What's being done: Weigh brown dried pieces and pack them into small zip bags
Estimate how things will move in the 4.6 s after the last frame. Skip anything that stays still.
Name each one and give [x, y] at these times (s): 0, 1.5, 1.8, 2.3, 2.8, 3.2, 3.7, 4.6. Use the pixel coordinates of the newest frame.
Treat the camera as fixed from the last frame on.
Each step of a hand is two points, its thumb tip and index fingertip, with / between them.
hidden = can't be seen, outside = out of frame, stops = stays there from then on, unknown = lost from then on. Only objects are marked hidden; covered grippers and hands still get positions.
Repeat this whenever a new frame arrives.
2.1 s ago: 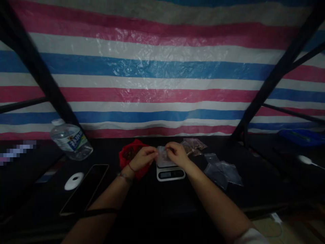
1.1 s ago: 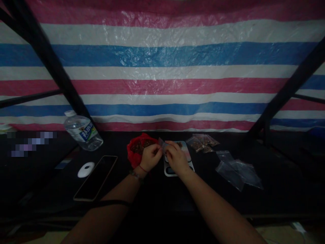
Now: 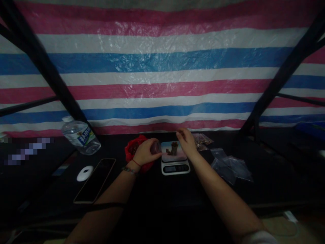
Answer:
small clear zip bag: [155, 148] [162, 148] [162, 149] [162, 149] [161, 148] [161, 147] [162, 150] [164, 150]
small clear cup: [174, 148] [172, 147] [170, 147] [170, 147] [173, 145] [178, 142] stops
left hand: [162, 153]/[159, 141] [170, 154]/[165, 145] [170, 153]/[165, 145] [170, 154]/[164, 144] [169, 152]/[164, 144] [167, 150]/[164, 140] [166, 154]/[166, 146] [168, 153]/[168, 148]
right hand: [177, 134]/[176, 131] [172, 151]/[170, 144] [171, 151]/[168, 142] [171, 149]/[170, 142] [172, 149]/[169, 138] [178, 145]/[177, 139] [178, 148]/[176, 148] [170, 154]/[169, 153]

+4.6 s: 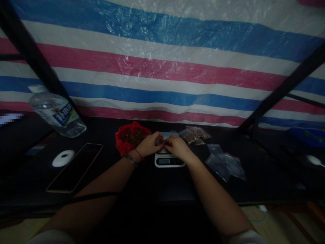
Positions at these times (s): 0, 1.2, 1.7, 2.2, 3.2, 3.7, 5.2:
small clear zip bag: [159, 141] [147, 140] [156, 143] [143, 137] [139, 137] [146, 138] [165, 139]
left hand: [163, 145]/[163, 140] [147, 127]/[156, 131] [163, 150]/[163, 143] [137, 122]/[148, 126] [134, 121]/[145, 124] [145, 126]/[151, 132] [157, 144]/[166, 138]
right hand: [166, 145]/[165, 145] [167, 138]/[163, 137] [160, 145]/[157, 142] [174, 148]/[171, 149] [159, 144]/[158, 146] [149, 127]/[148, 129] [174, 133]/[173, 135]

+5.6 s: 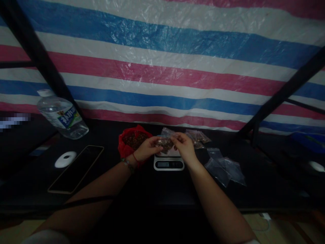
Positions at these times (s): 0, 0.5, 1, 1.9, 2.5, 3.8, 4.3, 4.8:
small clear zip bag: [166, 141] [163, 142] [163, 149] [164, 150] [164, 154] [164, 154] [164, 155] [162, 150]
left hand: [164, 149]/[166, 140] [163, 144]/[162, 138] [161, 142]/[162, 141] [159, 140]/[158, 141] [162, 143]/[161, 144] [163, 143]/[162, 144] [165, 146]/[163, 148] [159, 142]/[161, 142]
right hand: [171, 138]/[171, 136] [164, 145]/[164, 143] [167, 143]/[165, 142] [168, 141]/[169, 143] [166, 144]/[166, 145] [167, 143]/[163, 147] [167, 144]/[165, 149] [189, 131]/[184, 132]

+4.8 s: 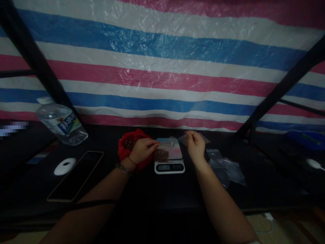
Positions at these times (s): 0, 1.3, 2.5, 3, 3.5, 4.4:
small clear zip bag: [162, 153] [194, 139] stops
small clear cup: [172, 142] [172, 143] [138, 144] [139, 148] [137, 143] [140, 148]
left hand: [159, 145]/[161, 145] [138, 154]/[136, 152] [135, 153]/[135, 151] [139, 152]/[139, 150] [136, 145]/[138, 141] [134, 155]/[134, 151]
right hand: [188, 133]/[184, 134] [173, 144]/[171, 138] [144, 145]/[139, 144] [142, 150]/[140, 151] [137, 153]/[135, 148] [144, 149]/[142, 150]

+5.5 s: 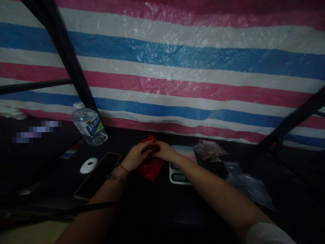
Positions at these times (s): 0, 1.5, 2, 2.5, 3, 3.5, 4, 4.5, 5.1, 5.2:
small clear cup: [153, 148] [186, 151] stops
pinch of brown dried pieces: hidden hidden hidden hidden hidden hidden [155, 150] [175, 155] [180, 162] [180, 161]
left hand: [150, 150]/[154, 141] [167, 158]/[165, 159] [166, 159]/[167, 159] [156, 145]/[155, 146] [154, 154]/[154, 150] [156, 153]/[156, 154] [156, 151]/[158, 149] [177, 156]/[179, 157] [185, 161]/[186, 161] [184, 157]/[185, 159]
right hand: [152, 157]/[151, 150] [185, 155]/[187, 143] [202, 148]/[199, 144] [202, 148]/[198, 145] [202, 148]/[198, 146] stops

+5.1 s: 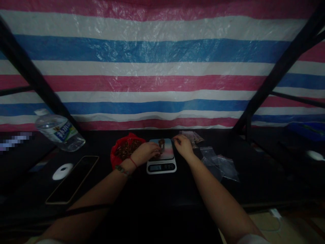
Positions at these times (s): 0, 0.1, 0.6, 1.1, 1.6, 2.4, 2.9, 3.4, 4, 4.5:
small clear zip bag: [188, 136] [188, 136] [180, 140] [177, 141] stops
small clear zip bag: hidden hidden [210, 166] [205, 164] [192, 154] [147, 153] [147, 140] [143, 149] [144, 141] [141, 142]
left hand: [160, 153]/[162, 153] [158, 150]/[160, 151] [138, 145]/[134, 150] [141, 147]/[138, 151] [139, 149]/[139, 149] [145, 154]/[149, 154] [142, 144]/[143, 148] [151, 154]/[151, 157] [146, 149]/[146, 152] [153, 159]/[155, 151]
right hand: [176, 140]/[172, 140] [176, 140]/[173, 139] [185, 139]/[182, 138] [205, 173]/[201, 172] [195, 160]/[193, 157] [153, 153]/[152, 152] [156, 150]/[156, 143] [149, 151]/[146, 153] [156, 149]/[154, 148] [152, 153]/[148, 150]

